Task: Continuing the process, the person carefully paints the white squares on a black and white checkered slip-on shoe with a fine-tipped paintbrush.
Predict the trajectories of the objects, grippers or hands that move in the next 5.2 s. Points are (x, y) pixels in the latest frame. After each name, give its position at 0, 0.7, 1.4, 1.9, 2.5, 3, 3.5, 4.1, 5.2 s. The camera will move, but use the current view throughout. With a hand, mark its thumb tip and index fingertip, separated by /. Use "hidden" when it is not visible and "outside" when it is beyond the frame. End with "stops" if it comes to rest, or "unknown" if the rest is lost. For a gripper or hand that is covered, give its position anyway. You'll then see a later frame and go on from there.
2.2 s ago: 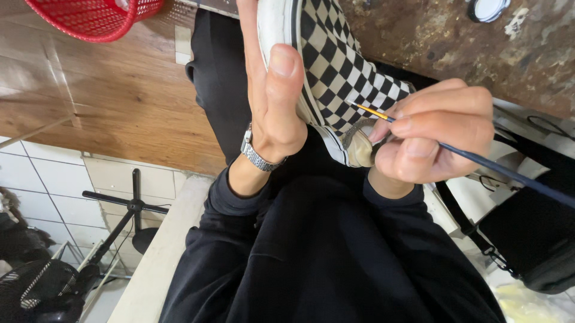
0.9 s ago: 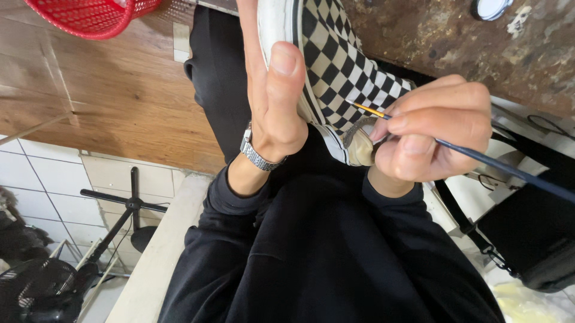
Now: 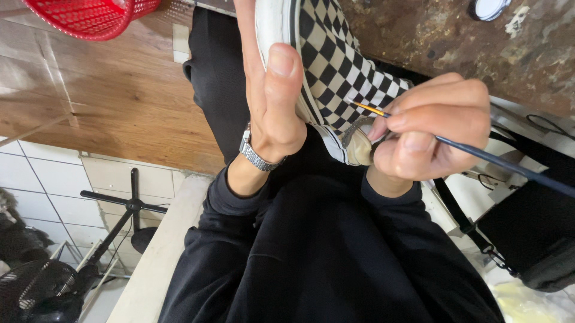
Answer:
fine-tipped blue paintbrush: (465, 148) (463, 151) outside outside (485, 150) (468, 148) stops
right hand: (425, 117)/(398, 119) (421, 119)/(393, 122) (566, 29)/(542, 18) (558, 30)/(549, 17) (445, 132)/(426, 120) (426, 129)/(412, 122) (426, 130)/(409, 121) (430, 125)/(408, 120) (430, 128)/(415, 118)

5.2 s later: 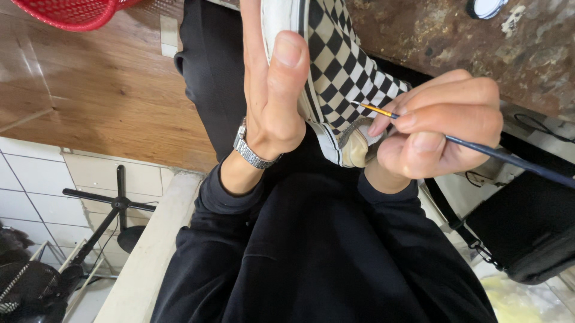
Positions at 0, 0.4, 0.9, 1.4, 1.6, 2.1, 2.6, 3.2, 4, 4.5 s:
right hand: (436, 128)/(417, 118) (435, 129)/(417, 120) (428, 127)/(408, 119) (430, 130)/(413, 121) (432, 126)/(410, 121) (427, 126)/(404, 120) (425, 124)/(403, 118) (433, 120)/(410, 113) (432, 125)/(413, 117) (434, 129)/(411, 118)

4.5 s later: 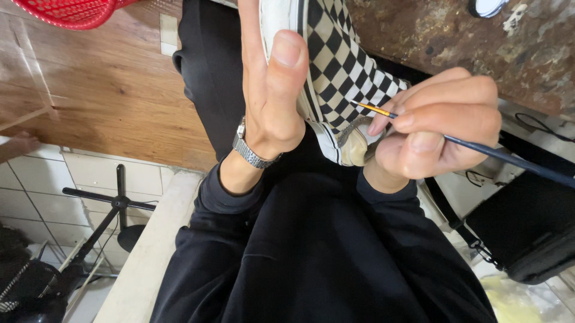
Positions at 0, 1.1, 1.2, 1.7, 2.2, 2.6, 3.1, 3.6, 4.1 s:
black and white checkered slip-on shoe: (328, 66) (326, 67) (327, 67) (331, 66) (329, 64) (334, 61) stops
fine-tipped blue paintbrush: (469, 145) (472, 143) (470, 145) outside outside outside (496, 163) (484, 165) (483, 163)
left hand: (290, 40)/outside (288, 39)/outside (288, 39)/outside (285, 49)/outside (276, 51)/outside (280, 48)/outside (291, 50)/outside (278, 58)/outside (281, 56)/outside
right hand: (434, 128)/(411, 117) (432, 119)/(413, 113) (437, 115)/(418, 112) (562, 33)/(545, 21) (555, 24)/outside outside/(558, 69) (456, 126)/(427, 119) (440, 119)/(417, 115) (437, 123)/(414, 114)

